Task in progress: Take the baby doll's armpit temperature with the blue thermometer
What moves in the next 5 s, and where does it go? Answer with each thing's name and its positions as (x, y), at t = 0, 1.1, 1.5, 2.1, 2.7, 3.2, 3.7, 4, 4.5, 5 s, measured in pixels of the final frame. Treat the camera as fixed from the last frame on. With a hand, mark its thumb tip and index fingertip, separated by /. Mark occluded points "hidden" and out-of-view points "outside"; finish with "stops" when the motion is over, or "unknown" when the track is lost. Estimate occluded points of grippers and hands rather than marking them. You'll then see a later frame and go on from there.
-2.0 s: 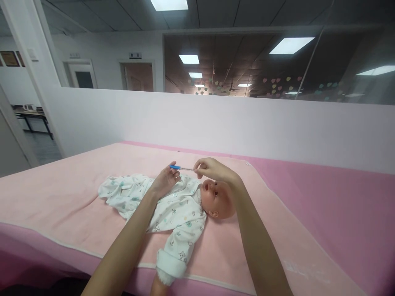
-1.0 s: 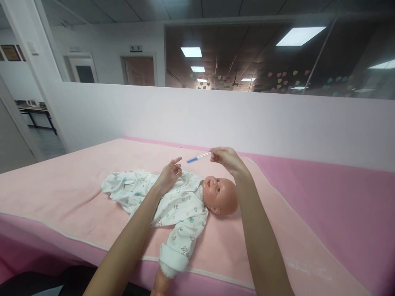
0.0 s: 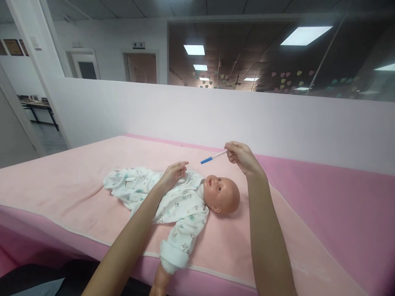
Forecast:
thermometer with blue cap: (214, 157) (217, 156) (225, 156) (210, 226) (209, 217) stops
left hand: (185, 164)/(188, 162) (196, 181)/(199, 181) (197, 187)/(200, 183) (196, 183)/(199, 181) (196, 181)/(198, 179) (190, 174)/(193, 173) (192, 180)/(193, 180) (192, 182)/(193, 182) (191, 190)/(195, 185) (191, 187)/(197, 180)
right hand: (227, 143)/(229, 147) (225, 144)/(223, 145) (245, 143)/(238, 144) (215, 235)/(208, 235) (213, 226)/(206, 223) (188, 194)/(184, 181) (195, 187)/(193, 182) (195, 186)/(191, 186) (196, 187)/(193, 183) (196, 189)/(189, 183)

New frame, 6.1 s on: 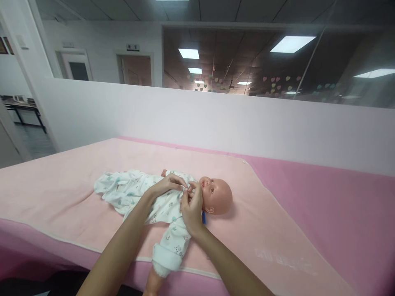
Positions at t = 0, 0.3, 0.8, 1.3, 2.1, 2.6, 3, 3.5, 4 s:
left hand: (183, 189)/(187, 187) (183, 188)/(188, 186) (184, 187)/(187, 186) (183, 186)/(187, 186) (185, 177)/(189, 178) (179, 187)/(185, 186) (168, 197)/(178, 187) (168, 199)/(171, 196) (167, 196)/(170, 196)
right hand: (187, 190)/(187, 183) (186, 190)/(188, 183) (187, 189)/(189, 184) (185, 190)/(187, 185) (175, 193)/(173, 186) (174, 194)/(172, 193) stops

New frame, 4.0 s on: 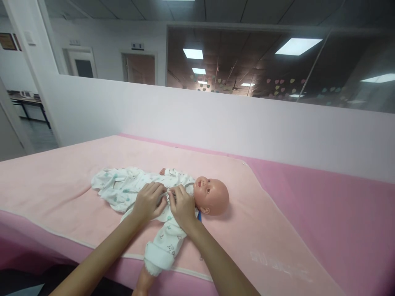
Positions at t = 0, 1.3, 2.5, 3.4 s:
left hand: (164, 195)/(166, 194) (164, 193)/(167, 194) (145, 198)/(150, 192) (140, 196)/(147, 194)
right hand: (170, 192)/(169, 193) (170, 195)/(169, 195) (156, 192)/(158, 193) (156, 193)/(158, 195)

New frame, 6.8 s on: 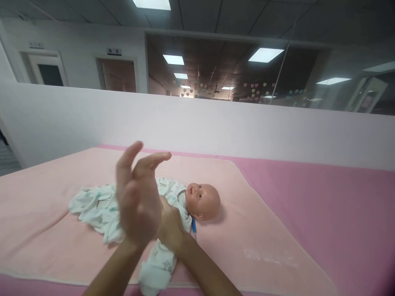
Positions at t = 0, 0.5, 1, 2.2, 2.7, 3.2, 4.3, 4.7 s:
thermometer with blue cap: (195, 233) (195, 241) (261, 172) (232, 207) (217, 222) (243, 208) (270, 232) (211, 228)
left hand: (149, 163)/(150, 143) (178, 183)/(181, 181) (178, 182)/(182, 181) (178, 182)/(181, 181) (178, 182)/(181, 182) (178, 182)/(181, 182) (178, 182)/(181, 182) (176, 187)/(177, 191)
right hand: (154, 210)/(153, 206) (206, 253)/(202, 258) (256, 169)/(270, 193) (227, 193)/(245, 215) (230, 196)/(251, 214) (229, 197)/(251, 220) (239, 195)/(265, 218) (227, 213)/(240, 233)

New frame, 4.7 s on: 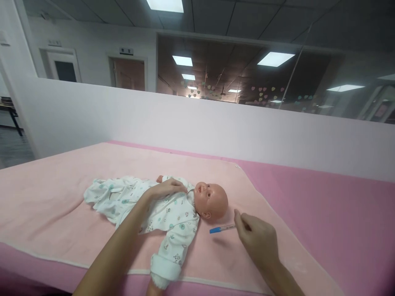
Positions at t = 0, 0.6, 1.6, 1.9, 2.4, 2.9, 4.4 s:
thermometer with blue cap: (223, 228) (203, 224) stops
left hand: (186, 186)/(186, 189) (184, 197)/(186, 196) (181, 193)/(183, 194) (179, 198)/(183, 196) (182, 198)/(186, 194) (183, 197)/(188, 192) (164, 203)/(169, 200)
right hand: (238, 214)/(252, 235) (201, 219)/(204, 230) (183, 196)/(177, 191) (183, 196)/(177, 191) (184, 199)/(175, 195) (185, 200)/(176, 196) (184, 202)/(175, 196)

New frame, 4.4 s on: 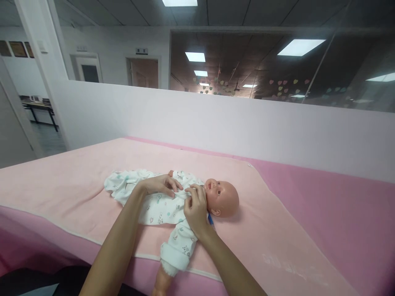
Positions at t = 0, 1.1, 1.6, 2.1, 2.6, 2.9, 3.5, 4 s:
left hand: (174, 196)/(178, 194) (175, 198)/(181, 194) (175, 196)/(180, 192) (179, 195)/(181, 191) (158, 199)/(160, 195) (156, 197)/(159, 196) (161, 191)/(163, 193) (160, 194)/(161, 194)
right hand: (193, 197)/(184, 190) (184, 195)/(181, 196) (184, 195)/(181, 197) stops

